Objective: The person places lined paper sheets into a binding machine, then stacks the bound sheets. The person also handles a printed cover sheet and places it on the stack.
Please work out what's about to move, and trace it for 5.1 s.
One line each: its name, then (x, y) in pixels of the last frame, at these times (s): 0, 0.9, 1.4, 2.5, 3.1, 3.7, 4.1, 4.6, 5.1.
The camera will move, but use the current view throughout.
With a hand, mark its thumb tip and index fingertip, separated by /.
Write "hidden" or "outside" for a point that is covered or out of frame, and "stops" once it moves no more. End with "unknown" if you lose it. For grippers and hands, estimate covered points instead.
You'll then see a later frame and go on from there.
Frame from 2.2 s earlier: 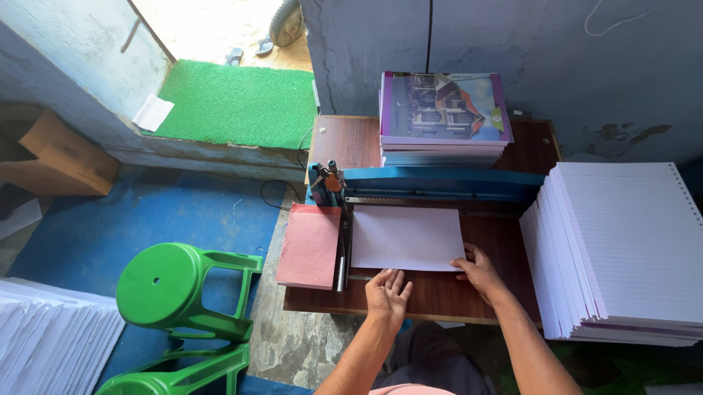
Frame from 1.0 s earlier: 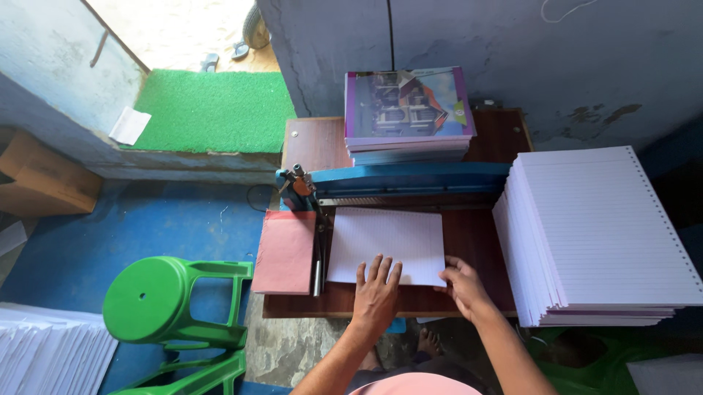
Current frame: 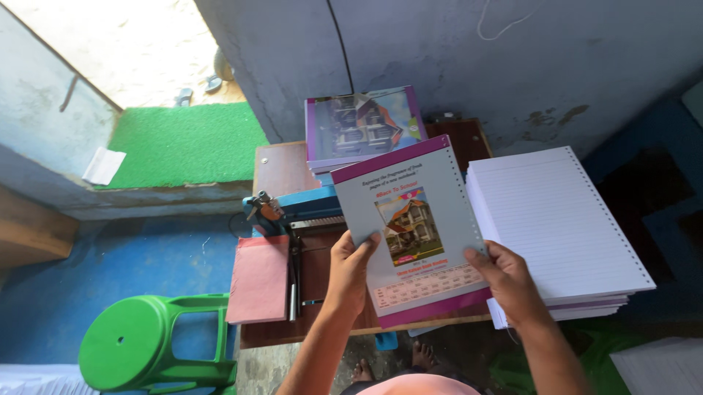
paper bundle with light-blue printed cover: (412, 230) (519, 214) (559, 223) (550, 224) (555, 224) (550, 226) (550, 226) (549, 226) (557, 222)
left hand: (376, 235)/(380, 228) (457, 203)/(464, 204) (509, 216)/(498, 219) (518, 221)/(471, 207) (518, 222)/(468, 205) (476, 161)/(446, 152) (475, 153)/(461, 157) (477, 157)/(466, 162) (452, 162)/(444, 160)
right hand: (471, 252)/(459, 250) (573, 231)/(569, 220) (605, 236)/(607, 218) (582, 239)/(595, 231) (602, 216)/(576, 217) (591, 288)/(601, 223) (590, 310)/(595, 224) (589, 308)/(595, 226) (591, 247)/(611, 186)

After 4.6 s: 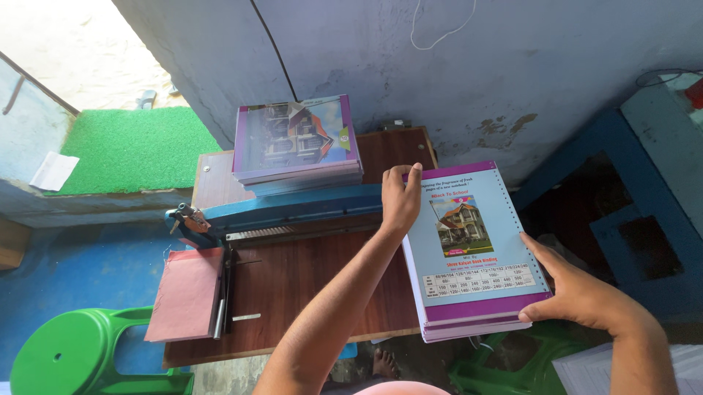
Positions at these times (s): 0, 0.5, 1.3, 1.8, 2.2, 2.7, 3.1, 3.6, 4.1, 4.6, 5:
paper bundle with glossy purple cover: (294, 135) (294, 135) (294, 135) (301, 134) (300, 134) (300, 134) (299, 131) (284, 126) (274, 134) (271, 179) (299, 243)
left hand: (417, 167)/(411, 171) (387, 172)/(385, 169) (260, 179)/(252, 166) (279, 174)/(263, 163) (275, 172)/(260, 160) (270, 167)/(260, 164) (260, 164)/(262, 165) (262, 147)/(262, 130) (242, 131)/(241, 127) (220, 179)/(218, 183) (259, 252)/(263, 243)
right hand: (517, 320)/(529, 236) (518, 259)/(542, 197) (332, 179)/(325, 157) (328, 169)/(327, 159) (327, 170)/(325, 158) (329, 169)/(328, 162) (331, 163)/(330, 159) (330, 148)/(330, 147) (349, 146)/(353, 116) (371, 155)/(381, 152) (387, 231)/(395, 225)

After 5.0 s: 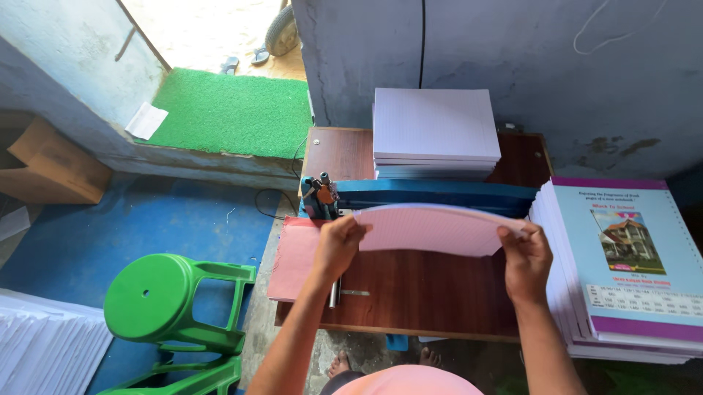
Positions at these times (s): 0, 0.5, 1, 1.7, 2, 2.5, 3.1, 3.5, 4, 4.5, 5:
paper bundle with glossy purple cover: (435, 228) (432, 254) (431, 251) (430, 249) (425, 246) (430, 254) (418, 268) (413, 260) (409, 254) (399, 254) (395, 252)
left hand: (365, 229)/(369, 222) (371, 251)/(369, 233) (371, 245)/(377, 239) (370, 241)/(374, 241) (366, 239)/(370, 240) (369, 251)/(372, 246) (356, 287)/(371, 278) (355, 282)/(370, 273) (358, 293)/(363, 272) (386, 283)/(391, 285) (381, 278)/(383, 279)
right hand: (503, 232)/(509, 227) (489, 259)/(491, 241) (484, 258)/(482, 250) (485, 250)/(485, 251) (489, 244)/(489, 245) (513, 250)/(495, 252) (481, 286)/(479, 280) (470, 281)/(470, 275) (464, 270)/(462, 266) (455, 269)/(452, 264) (453, 265)/(451, 258)

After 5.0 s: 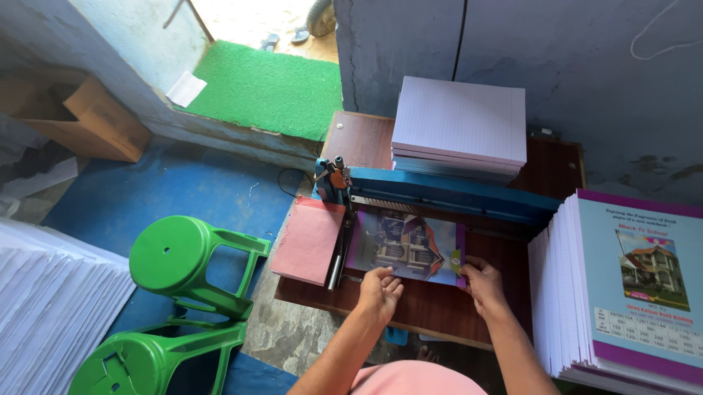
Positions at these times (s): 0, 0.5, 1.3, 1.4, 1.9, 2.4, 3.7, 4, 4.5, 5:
paper bundle with glossy purple cover: (405, 245) (401, 243) (408, 242) (409, 242) (411, 241) (410, 241) (412, 242) (412, 242) (408, 245) (406, 264)
left hand: (387, 268)/(390, 270) (389, 262)/(387, 263) (388, 267)/(387, 266) (387, 265)/(386, 265) (381, 262)/(381, 264) (380, 263)/(379, 263) (379, 265)/(382, 265) (375, 266)/(379, 264) (373, 265)/(374, 265) (372, 293)/(372, 296)
right hand: (462, 266)/(462, 258) (451, 257)/(454, 247) (465, 254)/(462, 248) (465, 254)/(463, 248) (440, 280)/(450, 250) (449, 288)/(460, 251) (448, 287)/(459, 248) (449, 288)/(464, 246) (455, 269)/(467, 253) (455, 296)/(453, 290)

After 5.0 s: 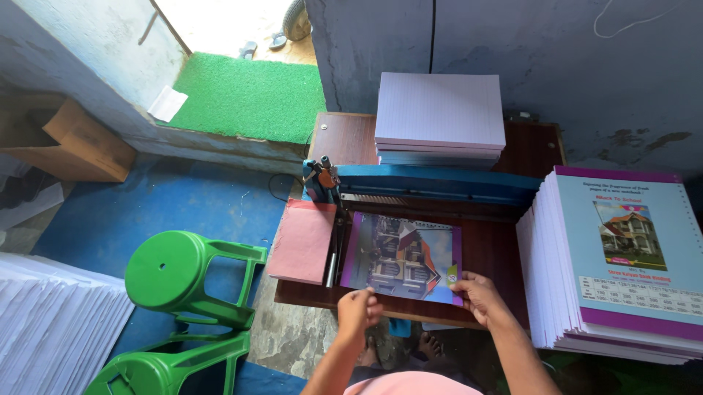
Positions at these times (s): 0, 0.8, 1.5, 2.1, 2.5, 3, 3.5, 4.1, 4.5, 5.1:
paper bundle with glossy purple cover: (402, 258) (405, 246) (433, 190) (619, 239) (621, 251) (617, 252) (623, 250) (620, 251) (632, 251) (632, 251)
left hand: (372, 290)/(372, 293) (394, 272)/(409, 255) (389, 191)/(394, 185) (557, 209)/(549, 210) (560, 227)/(549, 212) (562, 239)/(532, 213) (592, 239)/(528, 218) (551, 222)/(510, 211) (476, 193)/(471, 188) (410, 169)/(410, 166)
right hand: (453, 285)/(450, 280) (470, 251)/(456, 256) (493, 232)/(487, 225) (689, 291)/(695, 285) (680, 299)/(699, 300) (670, 290)/(691, 302) outside/(660, 246) (679, 249)/(663, 266) (612, 231)/(650, 213) (463, 144)/(465, 134)

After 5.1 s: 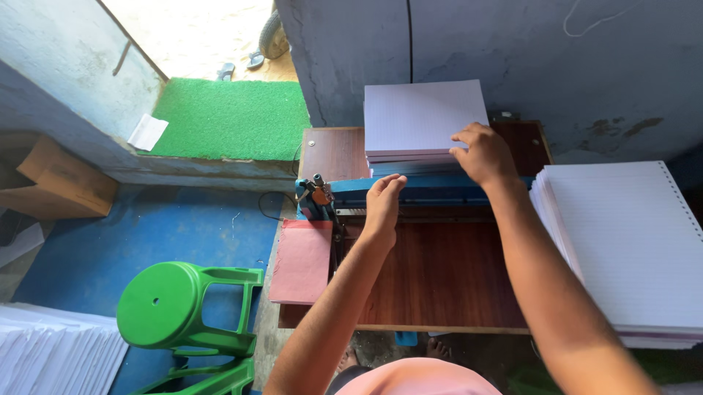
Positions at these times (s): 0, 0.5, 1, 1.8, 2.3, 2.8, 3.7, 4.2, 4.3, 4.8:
bundle of white lined sheets: (425, 115) (426, 117) (425, 116) (426, 115) (425, 117) (416, 149) (401, 268) (403, 257) (403, 255) (399, 250)
left hand: (402, 179)/(401, 176) (406, 181)/(408, 180) (418, 180)/(422, 179) (408, 137)/(412, 144) (401, 146)/(407, 150) (388, 182)/(395, 188) (376, 304)/(382, 311) (378, 290)/(386, 293) (378, 286)/(386, 288) (376, 276)/(384, 279)
right hand: (452, 150)/(452, 139) (449, 152)/(450, 147) (450, 149)/(450, 146) (452, 148)/(452, 146) (456, 145)/(456, 153) (468, 182)/(460, 185) (449, 301)/(449, 306) (449, 289)/(449, 292) (447, 284)/(448, 288) (443, 271)/(442, 276)

